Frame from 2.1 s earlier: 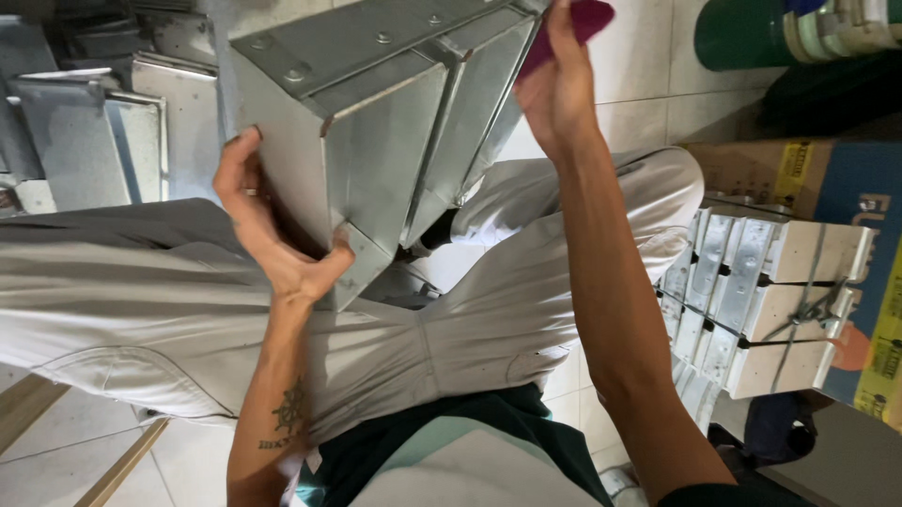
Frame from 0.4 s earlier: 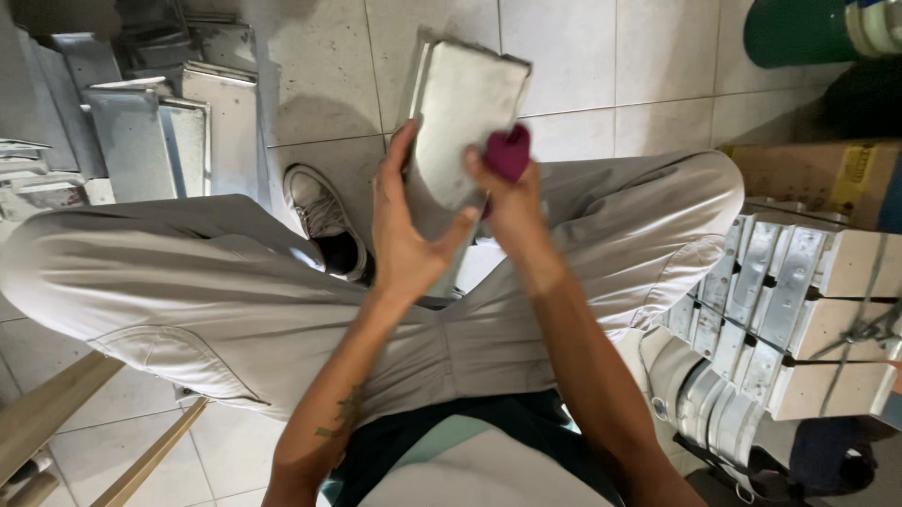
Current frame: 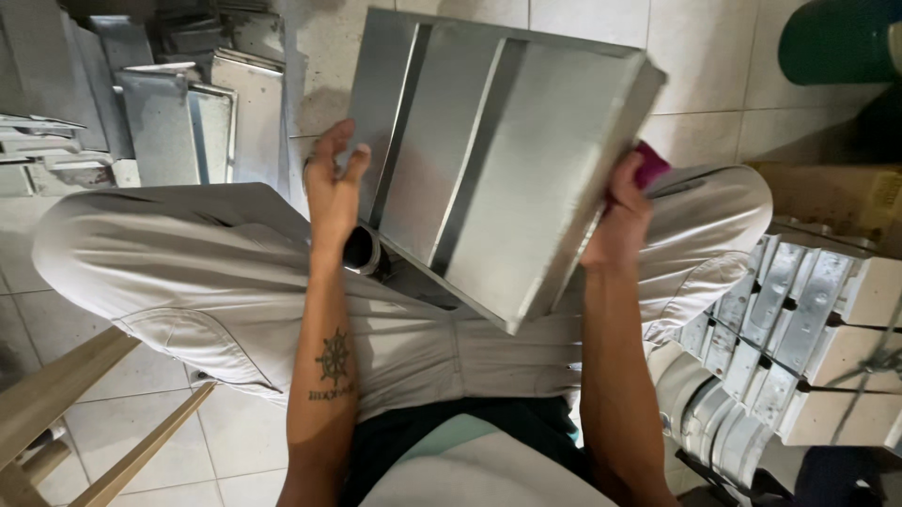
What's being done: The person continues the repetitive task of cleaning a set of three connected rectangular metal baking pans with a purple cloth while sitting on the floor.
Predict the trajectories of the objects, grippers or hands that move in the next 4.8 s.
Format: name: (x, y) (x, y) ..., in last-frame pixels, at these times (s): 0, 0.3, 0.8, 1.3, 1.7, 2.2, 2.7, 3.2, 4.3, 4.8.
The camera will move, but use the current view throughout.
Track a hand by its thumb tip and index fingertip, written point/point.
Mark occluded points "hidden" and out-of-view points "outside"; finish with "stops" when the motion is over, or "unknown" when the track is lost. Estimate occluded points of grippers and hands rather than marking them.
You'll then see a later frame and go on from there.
set of three connected metal baking pans: (486, 162) (494, 147) (492, 126) (401, 126) (403, 143) (391, 157) (378, 156) stops
purple cloth: (647, 165) (728, 147) (689, 71) (415, 147) (401, 117) (418, 104) (395, 96) (401, 96) (411, 150) (491, 124)
left hand: (364, 153)/(350, 127) (324, 110)/(325, 99) (309, 141)/(318, 142) (330, 151)/(346, 151) (349, 158)/(372, 168) (355, 150)/(364, 174) (344, 152)/(350, 153) (345, 150)/(360, 165) (350, 149)/(342, 156) (331, 133)/(317, 100)
right hand: (636, 159)/(615, 160) (686, 161)/(695, 158) (694, 81)/(665, 80) (399, 225)/(401, 160) (396, 174)/(414, 117) (404, 143)/(432, 105) (381, 111)/(425, 69) (393, 107)/(430, 75) (423, 125)/(392, 148) (523, 112)/(501, 98)

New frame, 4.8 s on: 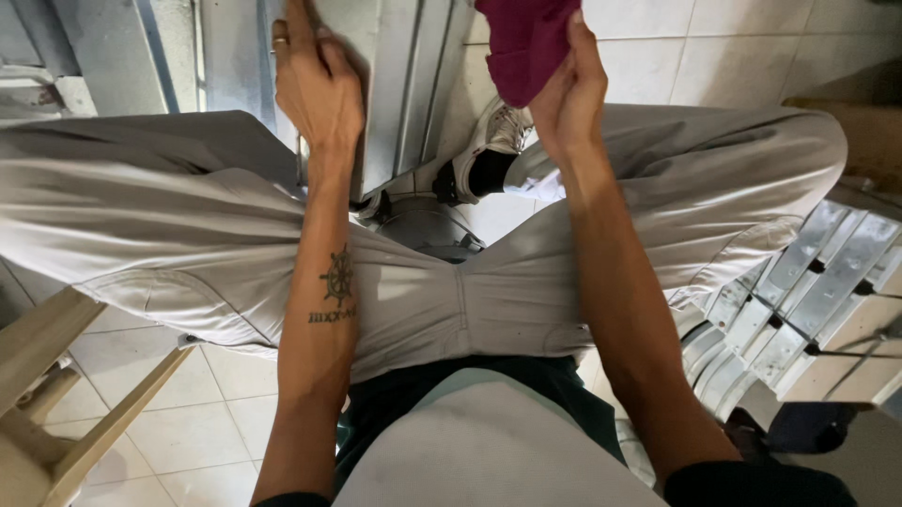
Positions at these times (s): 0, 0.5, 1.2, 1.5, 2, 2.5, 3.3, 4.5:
set of three connected metal baking pans: (381, 77) (422, 78) (433, 81) (440, 87) (437, 93) (432, 100) (431, 94) (412, 63)
purple cloth: (526, 45) (433, 122) (457, 114) (468, 109) (454, 120) (460, 108) (470, 94) (505, 84)
left hand: (322, 48)/(301, 1) (380, 36)/(382, 26) (410, 49)/(403, 6) (418, 50)/(414, 24) (413, 50)/(408, 27) (409, 46)/(399, 49) (404, 51)/(397, 40) (421, 106)/outside
right hand: (571, 31)/(542, 9) (414, 188)/(423, 164) (432, 167)/(423, 150) (478, 132)/(469, 130) (458, 141)/(446, 147) (463, 145)/(445, 134) (477, 133)/(468, 120) (547, 88)/(533, 84)

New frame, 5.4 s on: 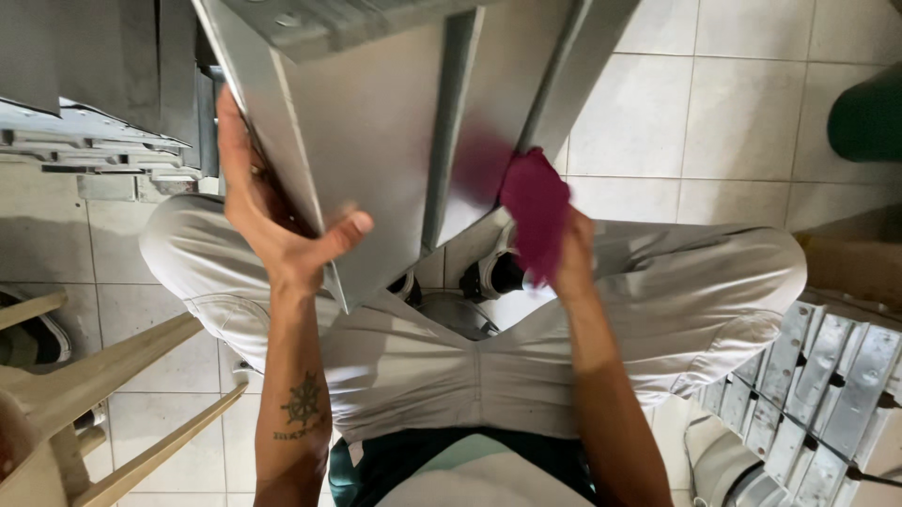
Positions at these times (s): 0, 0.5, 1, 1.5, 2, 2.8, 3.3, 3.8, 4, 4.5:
set of three connected metal baking pans: (409, 120) (467, 139) (449, 142) (450, 147) (493, 191) (469, 151) (501, 153) (537, 152) (513, 146) (465, 127)
purple cloth: (536, 211) (535, 192) (580, 208) (534, 187) (532, 198) (529, 212) (490, 245) (449, 273) (449, 282) (476, 249)
left hand: (366, 226)/(225, 110) (427, 292)/(307, 186) (411, 307)/(277, 221) (425, 307)/(284, 212) (431, 353)/(325, 247) (446, 299)/(328, 172) (523, 237)/(460, 70) (375, 267)/(419, 212) (420, 249)/(422, 165) (364, 172)/(375, 201)
right hand: (554, 220)/(548, 230) (544, 198)/(537, 201) (607, 243)/(611, 231) (517, 217)/(561, 157) (617, 196)/(599, 169) (598, 189)/(558, 168) (513, 217)/(522, 170) (538, 182)/(507, 174) (529, 178)/(497, 172) (484, 218)/(503, 188)

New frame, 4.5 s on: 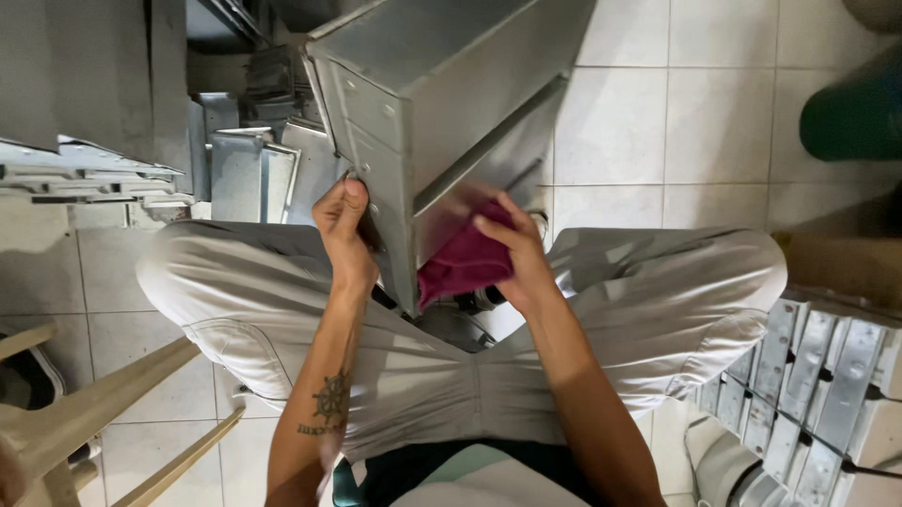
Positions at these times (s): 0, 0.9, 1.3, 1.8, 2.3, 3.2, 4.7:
set of three connected metal baking pans: (451, 141) (418, 139) (428, 147) (428, 168) (417, 161) (354, 141) (489, 171)
purple cloth: (468, 258) (480, 218) (509, 204) (513, 204) (470, 238) (511, 135) (541, 177)
left hand: (354, 188)/(367, 217) (313, 179)/(347, 204) (331, 182)/(360, 204) (332, 179)/(366, 203) (304, 185)/(345, 192) (272, 219)/(304, 194) (420, 211)/(419, 153)
right hand: (474, 228)/(491, 198) (460, 272)/(467, 247) (485, 250)/(486, 244) (463, 274)/(463, 266) (460, 287)/(441, 265) (496, 188)/(506, 150) (531, 168)/(538, 163)

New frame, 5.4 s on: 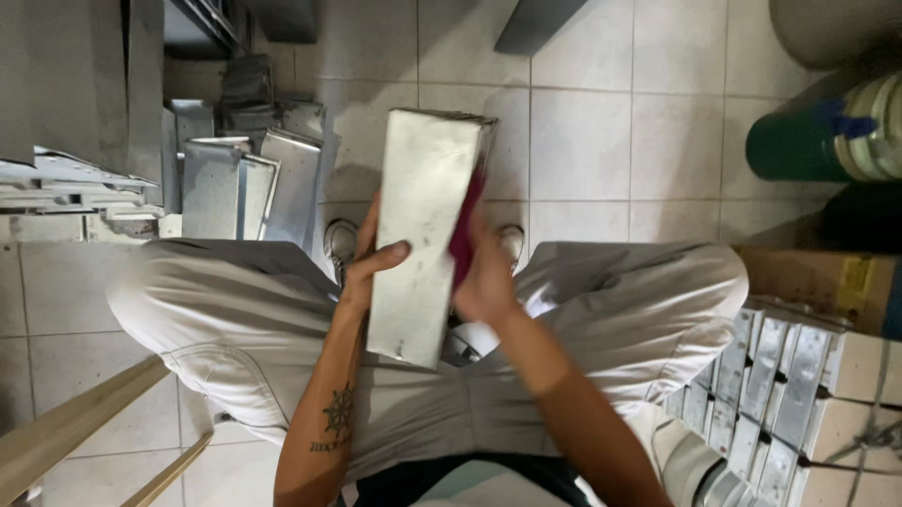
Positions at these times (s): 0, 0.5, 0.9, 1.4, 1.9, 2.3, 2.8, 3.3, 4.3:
set of three connected metal baking pans: (430, 232) (422, 229) (415, 226) (415, 229) (423, 223) (432, 234) (428, 236) (408, 244) (391, 217)
purple cloth: (468, 225) (440, 290) (435, 362) (432, 351) (449, 241) (454, 257) (472, 151) (473, 185) (485, 267)
left hand: (411, 250)/(392, 183) (384, 260)/(377, 206) (368, 259)/(371, 212) (380, 260)/(371, 206) (360, 257)/(378, 247) (375, 259)/(396, 245) (370, 259)/(388, 250) (391, 253)/(384, 206) (337, 258)/(363, 217)
right hand: (483, 207)/(441, 192) (451, 264)/(428, 270) (435, 373)/(467, 380) (433, 354)/(450, 360) (491, 309)/(471, 299) (441, 299)/(445, 288) (423, 221)/(419, 209) (478, 217)/(468, 209) (506, 323)/(516, 310)

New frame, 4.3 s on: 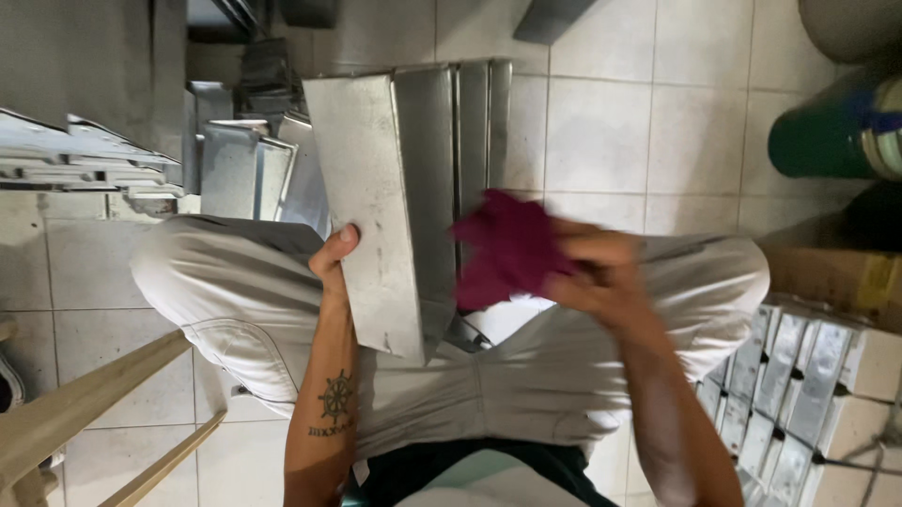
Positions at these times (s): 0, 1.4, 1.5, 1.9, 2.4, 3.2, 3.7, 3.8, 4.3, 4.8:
set of three connected metal baking pans: (409, 204) (427, 216) (433, 218) (418, 209) (415, 203) (406, 205) (392, 191) (405, 202) (402, 198) (410, 199)
purple cloth: (505, 249) (451, 186) (469, 133) (461, 250) (447, 328) (431, 321) (492, 222) (476, 245) (463, 250) (483, 170)
left hand: (356, 242)/(381, 203) (370, 245)/(398, 235) (372, 253)/(393, 243) (376, 234)/(386, 194) (384, 232)/(382, 178) (360, 249)/(373, 200) (280, 249)/(326, 221) (295, 251)/(336, 244) (278, 238)/(330, 221) (299, 245)/(348, 216)
right hand: (524, 304)/(534, 292) (458, 224)/(461, 222) (449, 220)/(455, 207) (438, 327)/(453, 327) (477, 301)/(444, 285) (436, 279)/(419, 301) (539, 270)/(519, 277) (496, 248)/(472, 272) (480, 255)/(461, 263) (468, 238)/(464, 227)

